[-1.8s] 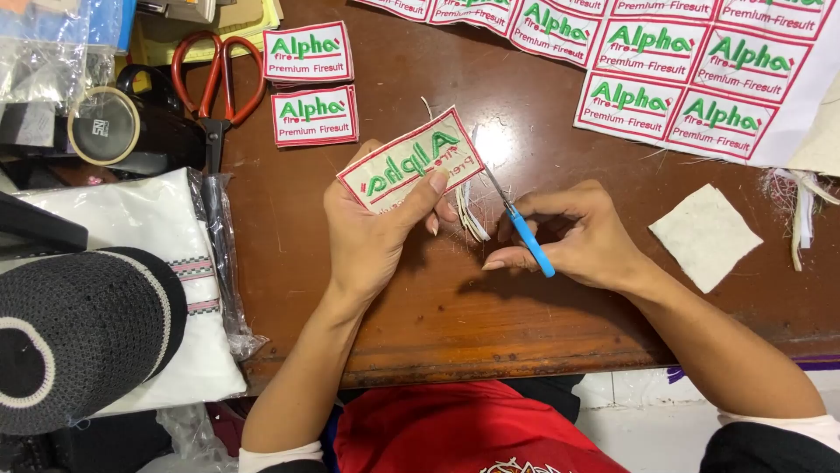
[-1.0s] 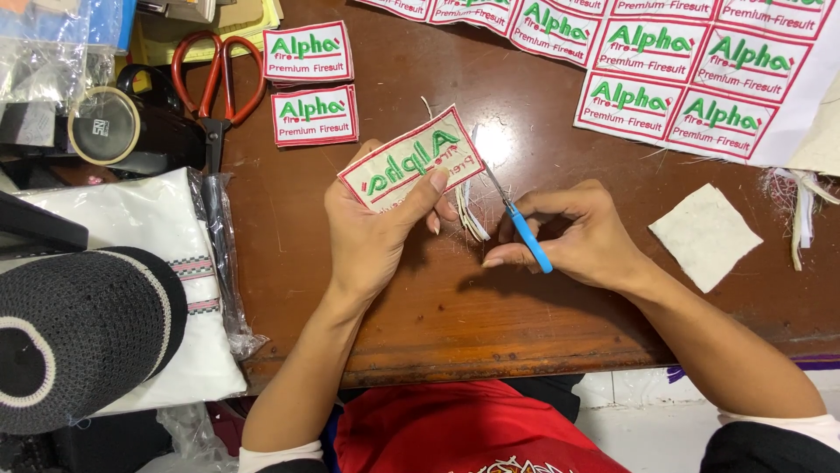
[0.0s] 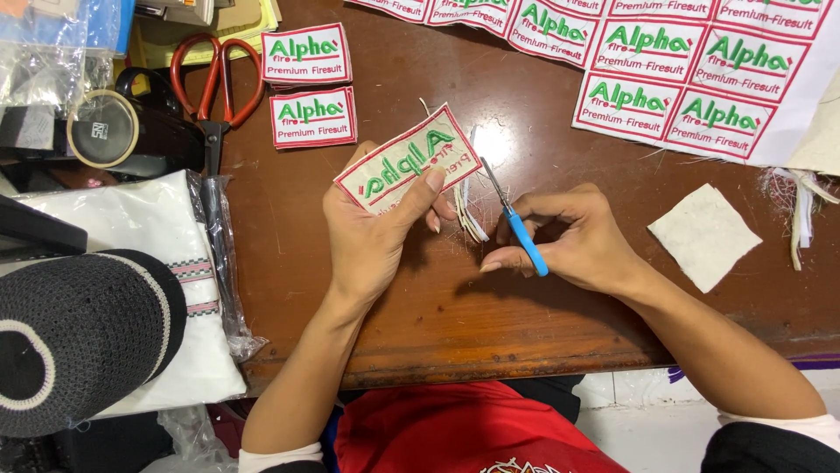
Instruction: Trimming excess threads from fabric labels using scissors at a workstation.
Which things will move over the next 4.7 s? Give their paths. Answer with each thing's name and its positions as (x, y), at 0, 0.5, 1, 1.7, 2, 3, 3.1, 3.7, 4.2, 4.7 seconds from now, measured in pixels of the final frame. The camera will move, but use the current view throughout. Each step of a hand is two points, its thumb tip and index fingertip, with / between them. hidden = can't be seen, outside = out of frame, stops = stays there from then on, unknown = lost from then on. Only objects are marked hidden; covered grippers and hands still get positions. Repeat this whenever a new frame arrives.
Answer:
blue-handled scissors: (513, 218) (516, 216) (515, 218) (519, 214) (517, 219) (519, 218) (517, 218) (514, 206) (518, 205) (523, 199)
right hand: (486, 260)/(498, 240) (483, 254)/(500, 239) (488, 255)/(504, 237) (485, 253)/(502, 237) (487, 260)/(501, 239) (483, 262)/(500, 240) (482, 258)/(502, 237) (491, 214)/(519, 206) (488, 221)/(520, 205) (495, 213)/(523, 202)

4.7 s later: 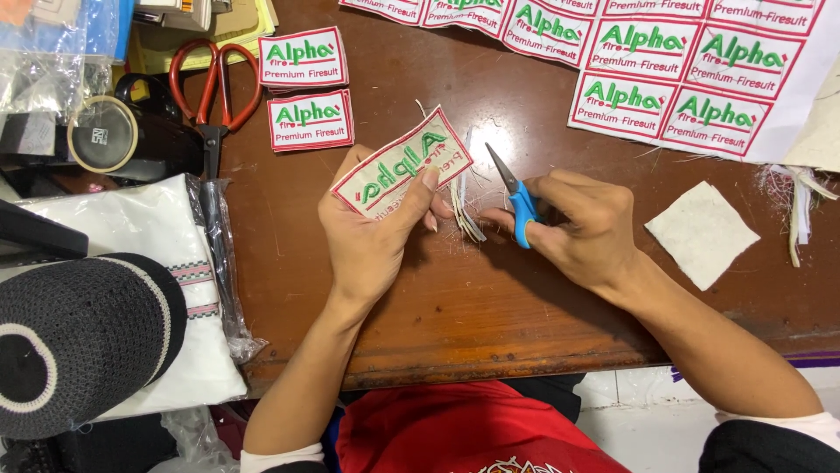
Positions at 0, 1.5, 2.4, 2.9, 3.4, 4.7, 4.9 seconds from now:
embroidered Alpha fabric label: (402, 167) (452, 191) (437, 197) (431, 192) (433, 177) (463, 208) (467, 216)
blue-handled scissors: (518, 198) (538, 193) (580, 143) (469, 212) (481, 195) (491, 144) (484, 150)
left hand: (438, 173)/(413, 175) (470, 207)/(468, 209) (462, 226)/(456, 209) (459, 218)/(448, 198) (433, 189)/(447, 183) (428, 188)/(423, 167) (436, 187)/(431, 175)
right hand: (491, 213)/(518, 202) (564, 152)/(547, 169) (556, 165)/(612, 190) (459, 231)/(486, 233) (456, 229)/(472, 170) (462, 180)/(489, 143) (459, 184)/(481, 147)

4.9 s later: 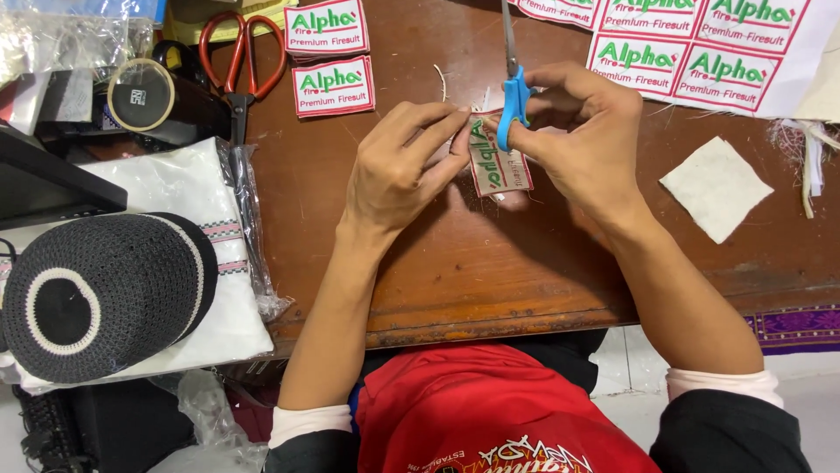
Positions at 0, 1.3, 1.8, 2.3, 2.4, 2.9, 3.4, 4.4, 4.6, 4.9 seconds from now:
embroidered Alpha fabric label: (497, 154) (501, 135) (490, 122) (460, 89) (457, 86) (456, 87) (467, 94) (517, 99) (531, 86) (511, 108)
blue-handled scissors: (514, 87) (523, 82) (531, 72) (468, 152) (474, 144) (477, 133) (537, 81) (569, 48) (591, 37) (564, 56)
left hand: (466, 127)/(464, 110) (482, 131)/(470, 123) (456, 116)/(458, 112) (415, 86)/(416, 85) (414, 88)/(414, 82) (416, 88)/(416, 84) (430, 98)/(432, 91) (457, 116)/(461, 115) (477, 148)/(487, 156) (484, 139)/(458, 109)
right hand: (489, 123)/(512, 84) (510, 113)/(527, 73) (493, 107)/(526, 62) (461, 198)/(453, 179) (468, 187)/(462, 167) (476, 166)/(466, 161) (518, 114)/(524, 74) (527, 78)/(564, 38) (548, 65)/(587, 29) (522, 92)/(557, 47)

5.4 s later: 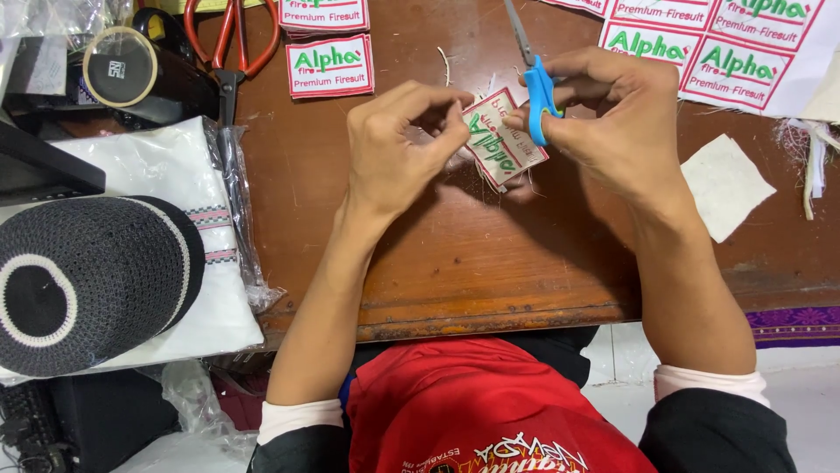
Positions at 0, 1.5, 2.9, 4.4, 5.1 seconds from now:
embroidered Alpha fabric label: (503, 138) (503, 145) (471, 112) (483, 112) (482, 109)
blue-handled scissors: (537, 79) (529, 86) (530, 163) (523, 151) (521, 161)
left hand: (459, 110)/(467, 101) (466, 110)/(465, 103) (474, 112)/(465, 80) (480, 115)/(465, 64) (454, 94)/(460, 85)
right hand: (504, 121)/(530, 77) (503, 127)/(523, 91) (536, 213)/(515, 192) (555, 188)/(497, 190) (540, 207)/(495, 192)

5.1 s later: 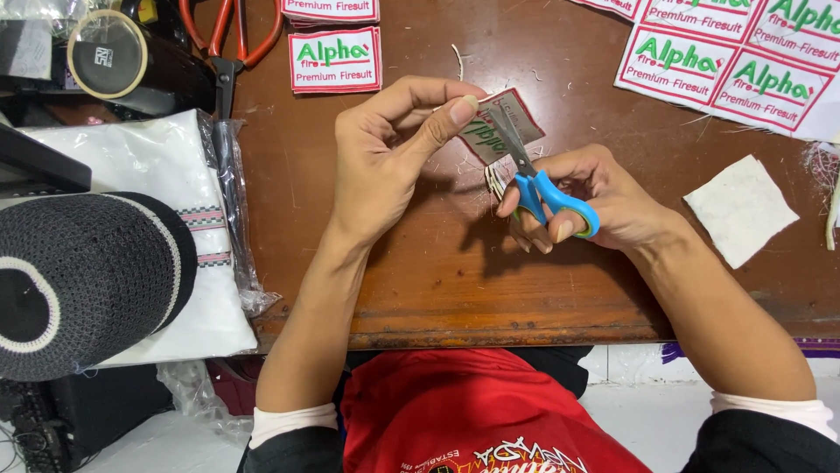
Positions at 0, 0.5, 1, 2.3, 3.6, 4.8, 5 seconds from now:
embroidered Alpha fabric label: (496, 126) (485, 130) (493, 132) (474, 139) (488, 135) (516, 172) (519, 160)
blue-handled scissors: (534, 183) (530, 184) (527, 188) (522, 177) (510, 192) (584, 106) (593, 101)
left hand: (466, 109)/(473, 98) (464, 111)/(472, 103) (460, 108)/(469, 109) (464, 113)/(468, 102) (458, 108)/(467, 101) (516, 138)/(511, 129) (509, 134)/(509, 123)
right hand: (552, 236)/(503, 212) (548, 232)/(503, 209) (546, 238)/(500, 212) (539, 227)/(496, 205) (513, 246)/(493, 216) (535, 143)/(555, 118) (540, 136)/(561, 113)

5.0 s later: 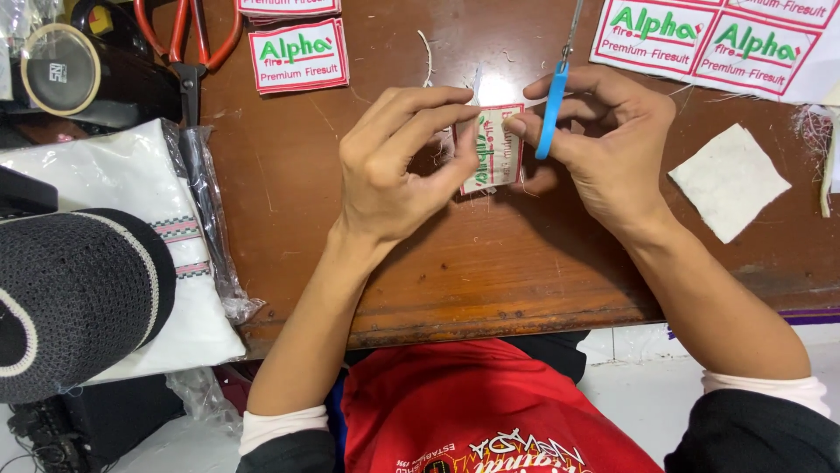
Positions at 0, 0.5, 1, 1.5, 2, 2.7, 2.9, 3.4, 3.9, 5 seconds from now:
embroidered Alpha fabric label: (488, 148) (498, 152) (500, 130) (487, 140) (491, 156) (438, 114) (438, 114) (440, 116) (447, 115) (497, 130)
blue-handled scissors: (559, 81) (549, 93) (572, 79) (551, 93) (563, 81) (512, 163) (503, 165) (505, 162) (500, 148) (568, 85)
left hand: (473, 123)/(471, 112) (483, 125)/(485, 116) (476, 134)/(477, 123) (508, 155)/(484, 86) (467, 118)/(470, 103) (437, 103)/(436, 83) (438, 103)/(435, 78) (441, 110)/(438, 83) (441, 103)/(441, 81) (492, 124)/(478, 96)
right hand: (508, 122)/(528, 97) (502, 127)/(530, 92) (518, 110)/(549, 90) (503, 123)/(532, 96) (513, 116)/(531, 95) (503, 233)/(492, 183) (501, 230)/(487, 198) (505, 219)/(491, 199) (513, 200)/(478, 183) (512, 122)/(544, 96)

